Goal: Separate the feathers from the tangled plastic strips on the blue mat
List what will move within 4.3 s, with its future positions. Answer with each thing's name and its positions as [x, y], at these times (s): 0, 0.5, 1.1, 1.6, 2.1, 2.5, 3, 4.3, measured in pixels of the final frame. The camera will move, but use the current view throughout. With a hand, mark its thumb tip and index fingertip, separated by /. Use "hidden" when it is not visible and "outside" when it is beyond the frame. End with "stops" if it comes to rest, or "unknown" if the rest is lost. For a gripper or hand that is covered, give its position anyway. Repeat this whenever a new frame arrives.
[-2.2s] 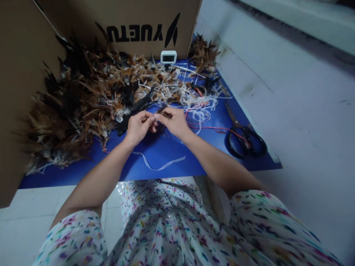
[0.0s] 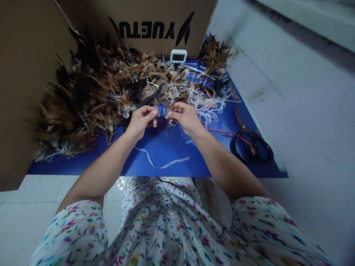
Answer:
small bunch of brown feathers: [157, 103] [160, 107] [159, 112] [159, 101] [163, 110] stops
left hand: [162, 110]/[156, 113] [165, 113]/[158, 115] [162, 110]/[156, 113] [162, 110]/[156, 114] [167, 115]/[161, 118] [167, 114]/[161, 119] stops
right hand: [166, 113]/[169, 110] [161, 117]/[165, 116] [164, 108]/[168, 110] [159, 115]/[168, 118] [163, 113]/[170, 114] [161, 115]/[167, 115] [160, 114]/[168, 116] [159, 115]/[167, 116]

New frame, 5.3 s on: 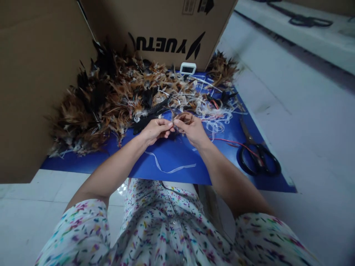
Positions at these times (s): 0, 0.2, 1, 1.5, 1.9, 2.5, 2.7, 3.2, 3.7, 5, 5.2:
small bunch of brown feathers: [173, 118] [171, 113] [177, 115] [176, 115] [176, 113] [175, 116] [178, 116] [177, 119] [178, 121] [179, 112] [179, 110]
left hand: [178, 124]/[172, 127] [175, 120]/[169, 123] [179, 124]/[172, 125] [179, 123]/[171, 126] [178, 123]/[172, 125] [178, 121]/[172, 126] [179, 123]/[173, 126] [173, 123]/[170, 126] [170, 124]/[171, 127] [180, 123]/[175, 125] [180, 123]/[173, 124]
right hand: [173, 120]/[177, 121] [176, 121]/[180, 115] [176, 114]/[177, 115] [175, 113]/[174, 118] [175, 118]/[173, 118] [172, 121]/[176, 124] [174, 119]/[178, 123] [178, 118]/[177, 123] [176, 120]/[176, 123] [188, 109]/[187, 112] [176, 118]/[178, 122]

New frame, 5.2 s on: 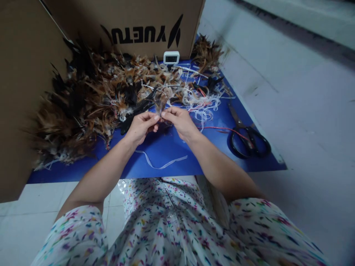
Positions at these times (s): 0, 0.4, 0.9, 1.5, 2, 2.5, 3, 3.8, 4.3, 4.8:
small bunch of brown feathers: [161, 104] [160, 105] [158, 104] [152, 102] [157, 105] [161, 110] [161, 111] [162, 104] [162, 106] [161, 103]
right hand: [159, 113]/[163, 116] [162, 114]/[166, 118] [157, 115]/[162, 117] [161, 122]/[162, 122] [160, 111]/[163, 114] [159, 111]/[163, 116] [159, 114]/[161, 119] [158, 115]/[162, 116] stops

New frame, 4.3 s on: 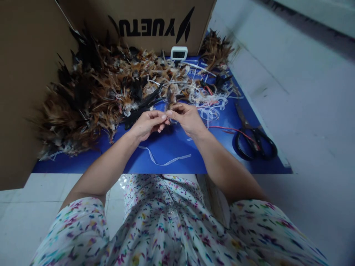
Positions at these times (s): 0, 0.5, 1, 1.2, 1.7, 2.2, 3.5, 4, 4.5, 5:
small bunch of brown feathers: [169, 102] [168, 98] [152, 90] [151, 89] [151, 90] [153, 92] [160, 94] [159, 97] [162, 98] [166, 100]
thin white plastic strip: hidden hidden hidden hidden hidden [164, 105] [164, 113] [162, 111] [165, 111] [165, 113]
left hand: [171, 117]/[167, 121] [169, 114]/[165, 116] [157, 100]/[154, 105] [155, 99]/[153, 105] [155, 100]/[152, 105] [158, 103]/[156, 107] [161, 106]/[157, 110] [163, 107]/[161, 111] [164, 108]/[160, 113] [162, 111]/[161, 114]
right hand: [165, 113]/[169, 114] [164, 113]/[168, 110] [172, 116]/[169, 116] [169, 117]/[166, 115] [169, 114]/[168, 116] [169, 111]/[168, 112] [169, 113]/[166, 114] [159, 114]/[162, 115] [167, 108]/[167, 112] [167, 109]/[167, 113]

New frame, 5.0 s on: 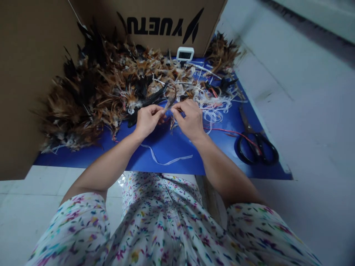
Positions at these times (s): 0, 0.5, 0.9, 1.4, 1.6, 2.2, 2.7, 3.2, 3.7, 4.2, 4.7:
small bunch of brown feathers: [171, 99] [172, 99] [173, 100] [172, 99] [157, 87] [150, 86] [155, 86] [167, 97] [170, 100] [167, 99] [173, 99]
small brown feather tuft: [174, 126] [174, 126] [174, 126] [174, 126] [174, 126] [172, 126] [174, 120] [171, 119] [171, 113] hidden hidden
left hand: [166, 110]/[165, 113] [168, 110]/[166, 114] [170, 110]/[167, 114] [170, 109]/[166, 113] [160, 98]/[155, 104] [155, 94]/[152, 99] [160, 98]/[156, 103] [169, 109]/[166, 112] [171, 112]/[167, 114] [171, 111]/[166, 114] [173, 114]/[166, 115]
right hand: [171, 108]/[171, 112] [170, 108]/[171, 113] [170, 107]/[172, 113] [174, 103]/[174, 108] [179, 105]/[179, 108] [170, 125]/[173, 127] [175, 111]/[178, 113] [175, 109]/[181, 104] [171, 108]/[180, 98] [169, 106]/[176, 112] [171, 102]/[180, 108]

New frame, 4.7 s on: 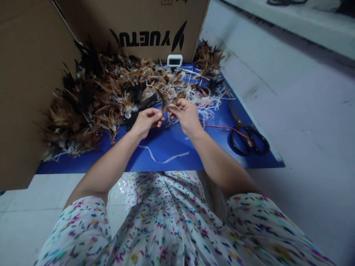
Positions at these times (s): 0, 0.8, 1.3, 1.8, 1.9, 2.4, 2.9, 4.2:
small bunch of brown feathers: [165, 101] [168, 105] [168, 106] [168, 107] [168, 107] [168, 109] [166, 103] [167, 103]
right hand: [164, 103]/[173, 109] [166, 102]/[174, 109] [163, 109]/[171, 112] [162, 109]/[171, 113] [162, 109]/[171, 113] [163, 109]/[170, 113] [161, 111]/[166, 112] [162, 112]/[167, 115]

